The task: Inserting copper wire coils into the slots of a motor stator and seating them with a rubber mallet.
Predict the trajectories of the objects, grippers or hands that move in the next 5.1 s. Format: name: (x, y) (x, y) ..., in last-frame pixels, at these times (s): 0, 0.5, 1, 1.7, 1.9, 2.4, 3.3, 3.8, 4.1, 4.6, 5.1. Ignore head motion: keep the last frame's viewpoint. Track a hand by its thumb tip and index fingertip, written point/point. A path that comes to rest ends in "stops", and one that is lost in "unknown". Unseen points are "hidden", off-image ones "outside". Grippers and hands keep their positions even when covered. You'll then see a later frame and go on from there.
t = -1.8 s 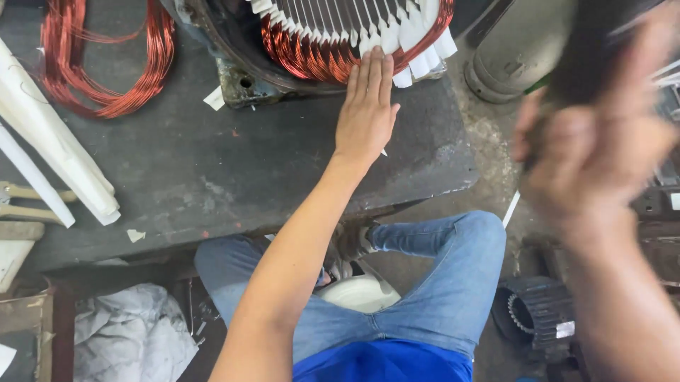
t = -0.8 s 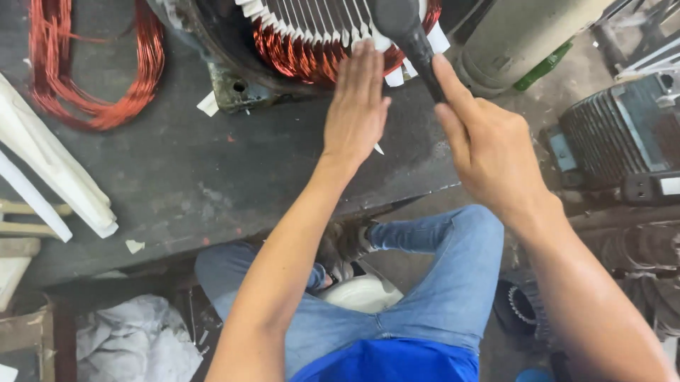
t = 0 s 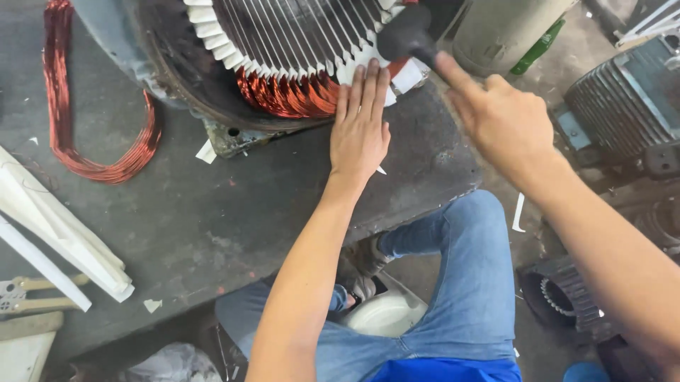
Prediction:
black rubber mallet with taped handle: (428, 55) (422, 153) (411, 143) (404, 124) stops
left hand: (385, 120)/(385, 69) (376, 98)/(375, 79) (382, 95)/(376, 82) (377, 94)/(375, 78) (380, 93)/(373, 84) (383, 93)/(374, 79) (377, 99)/(357, 89) (379, 86)/(354, 95) (377, 88)/(352, 96) (408, 120)/(394, 81) (402, 119)/(393, 83)
right hand: (445, 97)/(440, 56) (438, 168)/(438, 151) (432, 122)/(438, 127) (421, 101)/(432, 113) (427, 87)/(437, 101) (427, 71)/(431, 79) (412, 60)/(400, 50) (384, 74)/(405, 67) (379, 75)/(406, 65) (416, 100)/(417, 103) (416, 98)/(418, 103)

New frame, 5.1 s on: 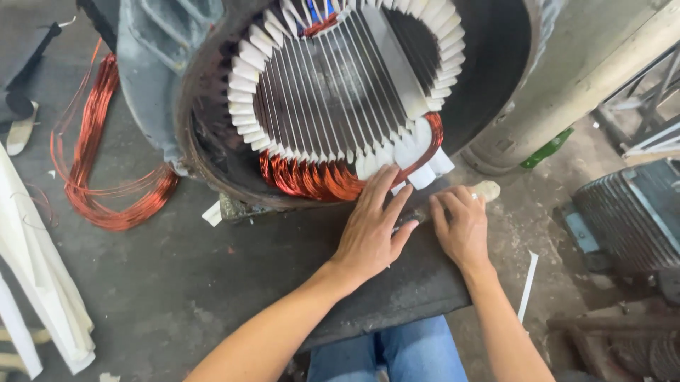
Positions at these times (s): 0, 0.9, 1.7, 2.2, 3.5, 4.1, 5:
left hand: (416, 221)/(412, 186) (384, 193)/(380, 182) (387, 198)/(389, 179) (412, 222)/(407, 198) (410, 217)/(407, 197) (404, 204)/(405, 177) (390, 196)/(391, 174)

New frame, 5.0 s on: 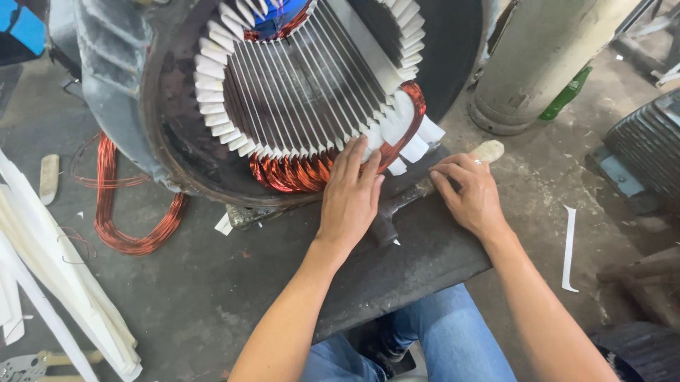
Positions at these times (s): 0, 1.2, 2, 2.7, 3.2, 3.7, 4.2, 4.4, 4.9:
left hand: (382, 175)/(378, 152) (373, 169)/(367, 166) (375, 171)/(367, 166) (376, 170)/(369, 163) (438, 96)/(380, 65) (442, 105)/(393, 55) (419, 94)/(374, 60) (410, 80)/(388, 55) (412, 82)/(384, 50)

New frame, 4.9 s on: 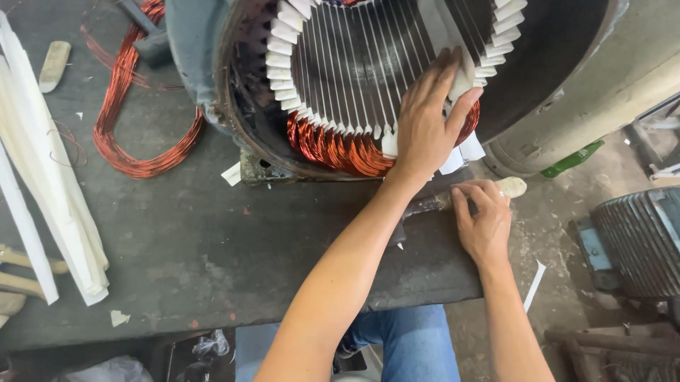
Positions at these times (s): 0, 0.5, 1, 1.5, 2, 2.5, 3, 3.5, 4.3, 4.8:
copper wire coil: hidden hidden hidden (382, 87) (371, 87) (409, 100) (436, 98) (448, 104) (457, 89) (449, 90)
white insulation paper strip: (442, 32) (442, 32) (442, 32) (442, 32) (442, 32) (443, 47) (428, 28) (374, 50) (373, 62) (368, 48)
white insulation paper strip: hidden hidden hidden hidden hidden (442, 49) (426, 32) (367, 53) (373, 64) (363, 52)
left hand: (477, 95)/(459, 54) (478, 100)/(459, 54) (353, 41)/(359, 39) (387, 48)/(382, 21) (374, 91)/(368, 61) (440, 69)/(425, 80) (448, 58)/(442, 57) (369, 100)/(376, 101) (372, 103)/(370, 93) (376, 109)/(373, 99)
right hand: (457, 191)/(454, 193) (457, 191)/(454, 192) (460, 191)/(457, 194) (462, 193)/(462, 198) (494, 153)/(472, 128) (474, 124)/(478, 133) (496, 132)/(485, 126) (491, 120)/(485, 129) (483, 121)/(483, 125) (481, 112)/(480, 127)

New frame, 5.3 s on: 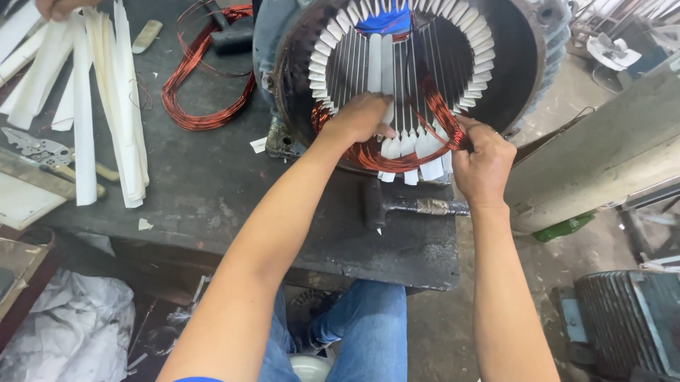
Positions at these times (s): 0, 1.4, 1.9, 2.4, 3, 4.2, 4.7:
copper wire coil: (439, 108) (398, 131) (391, 145) stops
left hand: (394, 137)/(390, 106) (414, 186)/(408, 149) (422, 167)/(388, 150) (421, 166)/(389, 154) (408, 150)/(390, 137) (394, 153)/(386, 129) (394, 151)/(386, 132)
right hand: (458, 127)/(458, 138) (441, 145)/(450, 157) (445, 140)/(449, 144) (423, 156)/(430, 156) (416, 142)/(428, 154) (417, 134)/(430, 157) (416, 134)/(429, 156)

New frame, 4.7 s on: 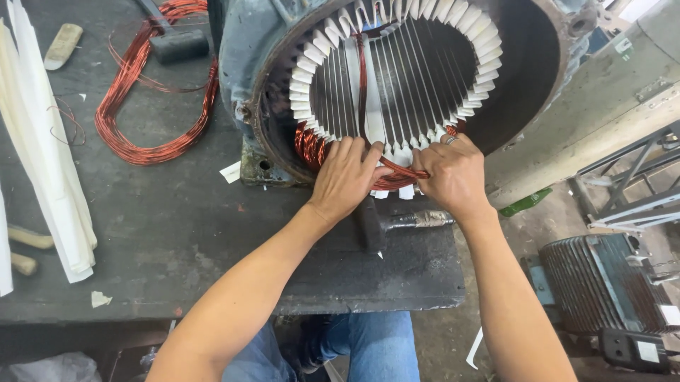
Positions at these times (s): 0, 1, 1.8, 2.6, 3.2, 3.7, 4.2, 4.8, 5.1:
left hand: (391, 170)/(379, 148) (392, 172)/(379, 151) (392, 165)/(384, 139) (396, 170)/(388, 134) (397, 172)/(389, 135) (397, 179)/(383, 154) (397, 184)/(385, 167) (401, 187)/(390, 170) (403, 190)/(392, 175)
right hand: (415, 151)/(430, 173) (418, 152)/(431, 175) (416, 151)/(432, 174) (414, 153)/(434, 174) (414, 154)/(435, 174) (410, 165)/(433, 179) (414, 173)/(433, 179) (411, 175)/(432, 183) (417, 179)/(433, 186)

